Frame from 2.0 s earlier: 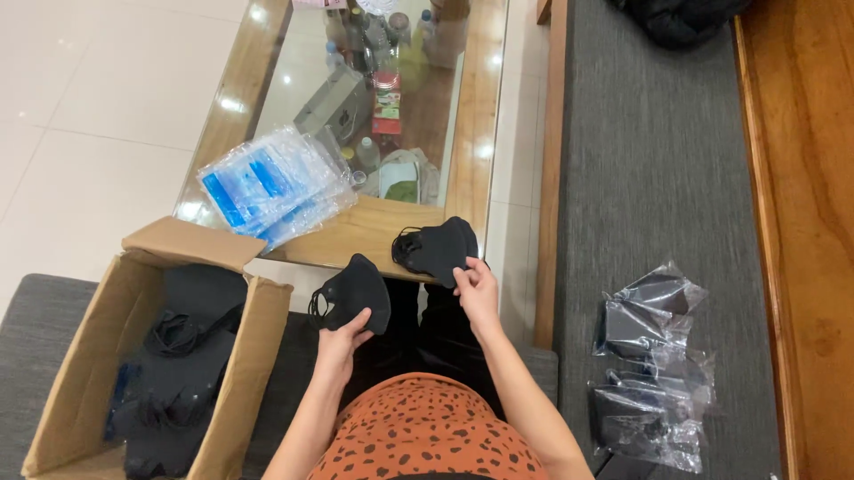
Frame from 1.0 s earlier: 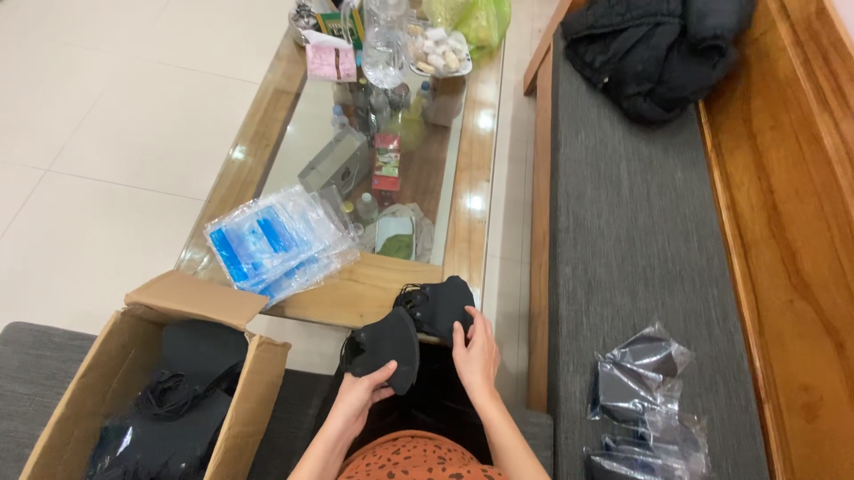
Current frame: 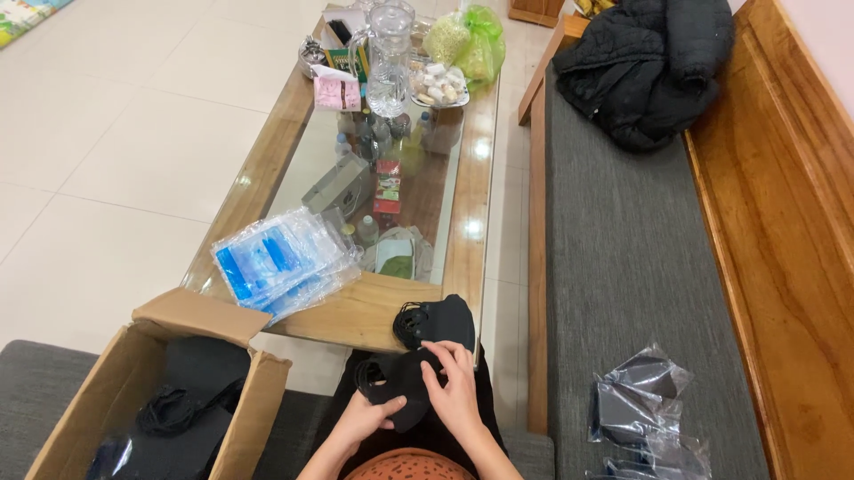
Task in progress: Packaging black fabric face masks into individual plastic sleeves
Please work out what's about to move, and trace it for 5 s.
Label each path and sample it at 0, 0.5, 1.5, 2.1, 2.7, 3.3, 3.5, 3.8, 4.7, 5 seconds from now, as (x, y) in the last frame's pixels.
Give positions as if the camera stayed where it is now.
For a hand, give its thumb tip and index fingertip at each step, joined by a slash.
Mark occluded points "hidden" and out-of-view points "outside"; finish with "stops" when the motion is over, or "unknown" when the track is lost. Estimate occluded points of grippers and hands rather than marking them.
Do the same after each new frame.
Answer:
bunch of black fabric masks: (399, 385) (389, 368) (363, 351) (376, 354) (401, 370) (399, 377) (400, 381) (401, 380) (362, 349) (354, 350)
left hand: (404, 399)/(404, 384) (401, 378)/(393, 365) (373, 371)/(371, 363) (384, 376)/(380, 363) (408, 388)/(403, 371) (404, 391)/(402, 377) (405, 395)/(404, 383) (405, 393)/(404, 381) (374, 370)/(360, 358) (364, 369)/(355, 358)
right hand: (425, 363)/(421, 346) (419, 370)/(419, 361) (461, 342)/(467, 332) (461, 346)/(477, 328) (425, 364)/(429, 336) (423, 355)/(420, 332) (423, 354)/(422, 347) (420, 357)/(421, 354) (434, 348)/(442, 355) (460, 340)/(467, 331)

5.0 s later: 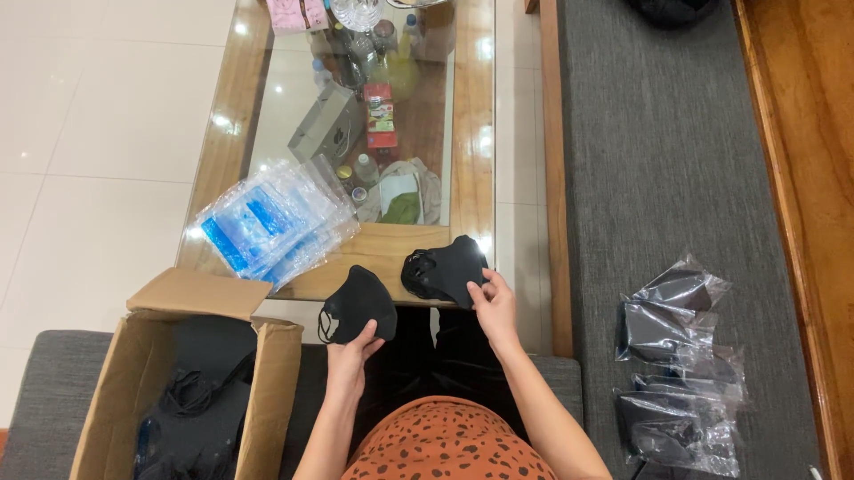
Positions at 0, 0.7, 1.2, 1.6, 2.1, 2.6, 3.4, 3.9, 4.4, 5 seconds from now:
bunch of black fabric masks: (362, 305) (378, 307) (388, 306) (405, 312) (415, 327) (410, 333) (393, 308) (362, 305) (379, 307) (386, 307)
left hand: (374, 324)/(364, 313) (390, 325)/(388, 318) (397, 324)/(390, 311) (412, 329)/(409, 321) (419, 340)/(416, 326) (418, 340)/(417, 331) (406, 327)/(401, 310) (377, 323)/(371, 326) (391, 325)/(384, 313) (396, 325)/(388, 312)
right hand: (471, 283)/(479, 271) (470, 286)/(480, 264) (469, 285)/(474, 266) (437, 303)/(444, 274) (434, 305)/(430, 280) (434, 306)/(428, 285) (420, 326)/(410, 316) (468, 288)/(476, 275) stops

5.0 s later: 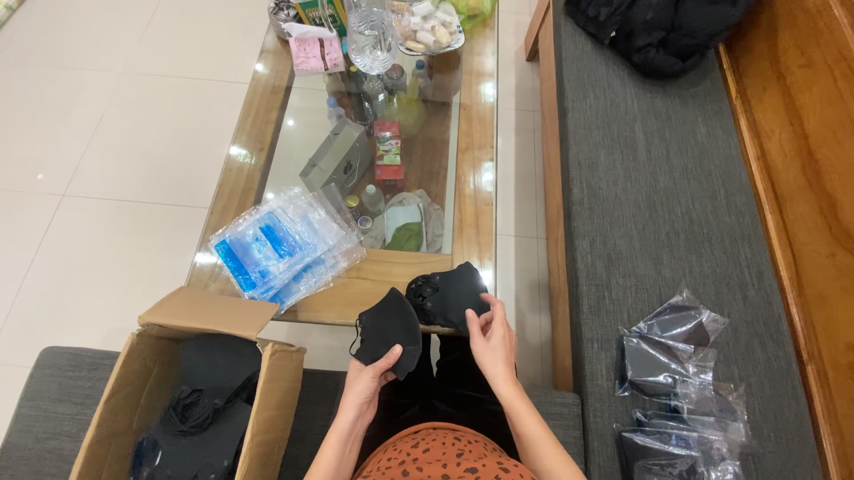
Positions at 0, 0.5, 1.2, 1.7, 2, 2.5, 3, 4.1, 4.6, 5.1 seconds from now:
bunch of black fabric masks: (390, 331) (412, 338) (400, 335) (399, 336) (377, 329) (363, 326) (367, 326) (386, 328) (390, 331) (400, 338)
black fabric mask: hidden hidden hidden hidden (438, 302) (453, 293) stops
left hand: (398, 348)/(391, 335) (415, 353)/(414, 346) (407, 348)/(404, 341) (408, 351)/(403, 338) (386, 347)/(368, 346) (374, 344)/(344, 348) (376, 344)/(350, 346) (395, 346)/(393, 349) (398, 347)/(393, 354) (413, 351)/(412, 359)
right hand: (468, 314)/(478, 300) (427, 338)/(425, 322) (426, 341)/(425, 325) (431, 343)/(416, 335) (452, 318)/(453, 311) (471, 309)/(475, 296) (476, 310)/(483, 295) (475, 313)/(476, 294) (472, 313)/(474, 296) (424, 344)/(421, 338)

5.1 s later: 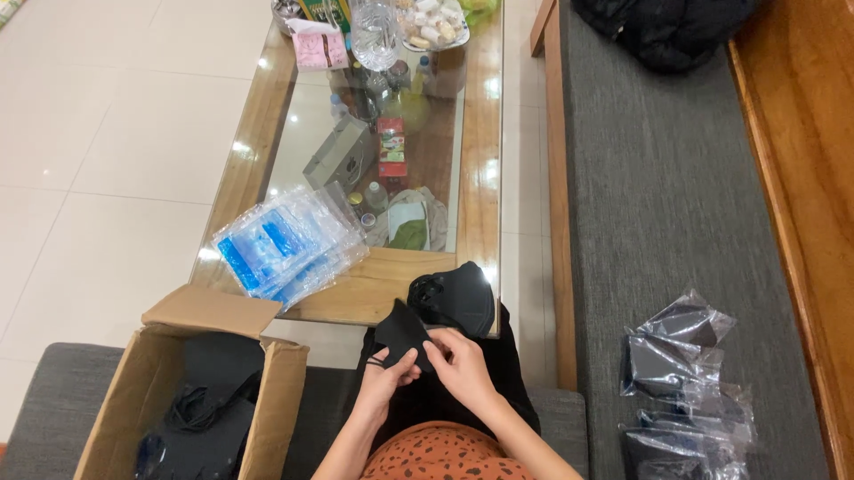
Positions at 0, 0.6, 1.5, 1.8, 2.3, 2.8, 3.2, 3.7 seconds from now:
bunch of black fabric masks: (403, 336) (457, 294) hidden hidden hidden hidden hidden hidden
stack of black fabric masks: (454, 297) (454, 297) (456, 300) (456, 300) (451, 301) (450, 302) (447, 302) (426, 339)
left hand: (416, 349)/(414, 358) (390, 350)/(392, 340) (444, 311)/(441, 263) (447, 317)/(454, 273) (451, 314)/(458, 281) (440, 313)/(454, 285) (437, 314)/(451, 283) (411, 309)/(407, 287)
right hand: (427, 343)/(424, 337) (480, 303)/(482, 295) (456, 317)/(470, 299) (454, 318)/(469, 288) (459, 321)/(467, 291) (462, 320)/(464, 291) (458, 315)/(459, 296) (436, 339)/(438, 311)

